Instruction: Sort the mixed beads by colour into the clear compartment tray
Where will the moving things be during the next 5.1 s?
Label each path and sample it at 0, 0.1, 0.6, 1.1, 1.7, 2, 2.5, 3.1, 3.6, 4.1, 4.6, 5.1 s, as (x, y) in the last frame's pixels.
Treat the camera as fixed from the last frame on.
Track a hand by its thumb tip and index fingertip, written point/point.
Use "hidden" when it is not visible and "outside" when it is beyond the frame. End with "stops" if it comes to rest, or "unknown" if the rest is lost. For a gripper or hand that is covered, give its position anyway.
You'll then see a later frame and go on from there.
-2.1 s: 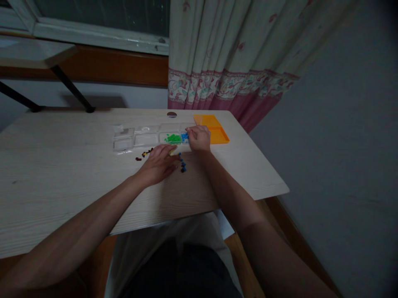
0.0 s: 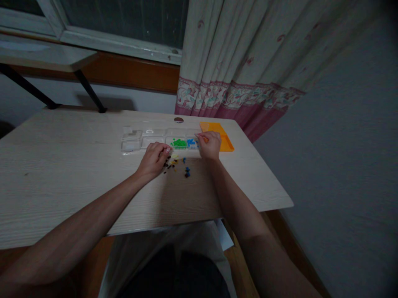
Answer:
blue bead: (184, 161) (184, 161) (184, 163) (180, 164) (173, 155) (167, 149) (168, 150) (193, 140) hidden hidden hidden hidden
left hand: (169, 150)/(171, 151) (170, 152)/(173, 152) (180, 170)/(186, 160) (180, 171)/(179, 169) (173, 154)/(172, 156) (164, 146)/(165, 151) (167, 147)/(167, 154) (171, 153)/(173, 155) (180, 171)/(185, 160) (178, 169)/(182, 166) stops
right hand: (198, 134)/(197, 136) (198, 135)/(198, 138) (196, 134)/(194, 138) (196, 135)/(194, 138) (190, 137)/(188, 138) (171, 152)/(167, 148) (169, 151)/(168, 153) (195, 139)/(193, 140) stops

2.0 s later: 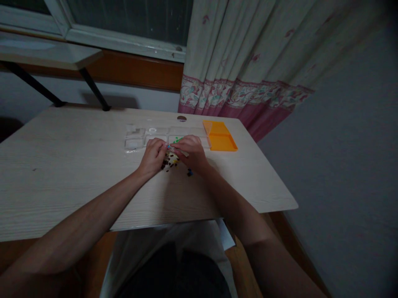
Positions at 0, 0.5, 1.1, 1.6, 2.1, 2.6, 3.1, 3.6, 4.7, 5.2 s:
blue bead: (169, 147) (170, 149) (195, 139) hidden hidden hidden hidden hidden hidden hidden
left hand: (167, 144)/(167, 150) (170, 146)/(170, 152) (173, 151)/(175, 153) (182, 170)/(188, 159) (180, 167)/(184, 164) (182, 169)/(182, 165) (180, 167)/(181, 164) (180, 168)/(178, 162) (178, 166)/(178, 161) (177, 165)/(175, 161)
right hand: (173, 151)/(170, 146) (171, 150)/(170, 151) (197, 137)/(196, 139) stops

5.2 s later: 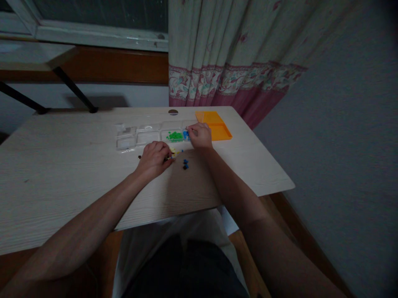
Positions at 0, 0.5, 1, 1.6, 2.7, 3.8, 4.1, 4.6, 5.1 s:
blue bead: hidden (171, 155) (164, 144) (185, 132) hidden hidden hidden hidden hidden
blue bead: (182, 151) (182, 151) (182, 151) (182, 151) (182, 151) (182, 150) (181, 144) (182, 144) (188, 132)
left hand: (173, 160)/(170, 156) (172, 155)/(171, 155) (160, 142)/(161, 145) (162, 143)/(162, 146) (173, 159)/(177, 148) stops
right hand: (188, 128)/(187, 130) (187, 128)/(186, 130) (166, 146)/(164, 144) (185, 130)/(184, 131) (183, 144)/(180, 145) (185, 149)/(182, 150) (189, 137)/(187, 139) (183, 144)/(183, 144) (188, 132)/(187, 133)

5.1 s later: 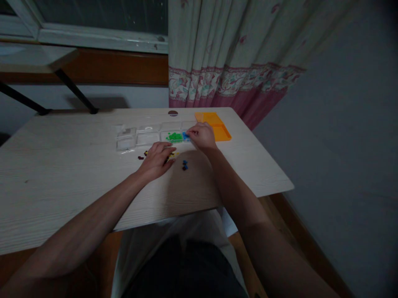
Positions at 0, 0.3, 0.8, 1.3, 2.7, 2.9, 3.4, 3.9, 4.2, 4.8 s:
blue bead: (185, 162) (185, 162) (184, 162) (179, 161) (184, 133) (187, 134) hidden hidden hidden hidden
blue bead: (185, 166) (185, 166) (185, 166) (185, 166) (185, 166) (185, 166) (185, 166) (181, 165) (177, 160) (164, 146)
left hand: (173, 160)/(177, 150) (173, 160)/(177, 150) (176, 164)/(186, 162) (177, 164)/(179, 164) (165, 145)/(167, 149) (166, 147)/(169, 150) (177, 165)/(185, 161) (178, 167)/(182, 165) (176, 162)/(178, 162) (162, 144)/(161, 148)
right hand: (188, 132)/(187, 134) (192, 129)/(190, 131) (191, 128)/(189, 129) (190, 128)/(187, 129) (184, 132)/(185, 132) (189, 131)/(190, 133) (189, 127)/(189, 131) (188, 128)/(188, 132) (186, 128)/(186, 132) (165, 147)/(164, 145)

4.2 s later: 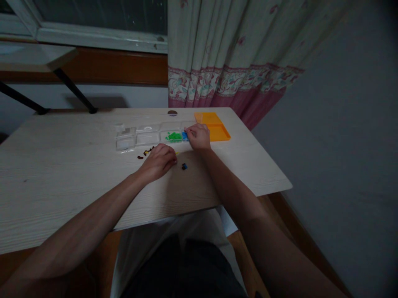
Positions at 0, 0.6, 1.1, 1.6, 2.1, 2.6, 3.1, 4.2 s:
blue bead: (176, 160) (163, 145) (182, 132) hidden hidden hidden hidden hidden
blue bead: (185, 166) (185, 166) (185, 166) (185, 166) (181, 165) (173, 163) (170, 157) (175, 133)
dark brown bead: (183, 168) (183, 168) (183, 168) (183, 168) (180, 167) (177, 163) stops
left hand: (175, 162)/(177, 162) (161, 143)/(160, 148) (163, 144)/(163, 150) (176, 160)/(179, 156) (179, 169)/(182, 165) (174, 167)/(174, 160) (171, 154)/(169, 155) (158, 142)/(159, 146)
right hand: (186, 128)/(186, 132) (165, 147)/(163, 145) (183, 131)/(181, 132) (191, 127)/(189, 129) (189, 128)/(186, 131) (188, 129)/(186, 131) (184, 130)/(182, 131) (177, 135)/(175, 134)

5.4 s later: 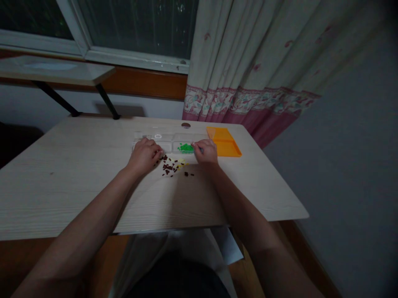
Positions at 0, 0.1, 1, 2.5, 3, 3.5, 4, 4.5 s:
left hand: (162, 153)/(161, 154) (162, 154)/(161, 156) (167, 161)/(167, 160) (165, 157)/(163, 159) (171, 153)/(170, 159) (172, 153)/(170, 159) (163, 147)/(166, 151) (165, 151)/(166, 154)
right hand: (193, 144)/(192, 147) (191, 145)/(190, 148) (179, 153)/(179, 156) (180, 154)/(179, 156) (173, 158)/(171, 155) (174, 159)/(171, 157) (191, 146)/(190, 147) (193, 144)/(191, 145)

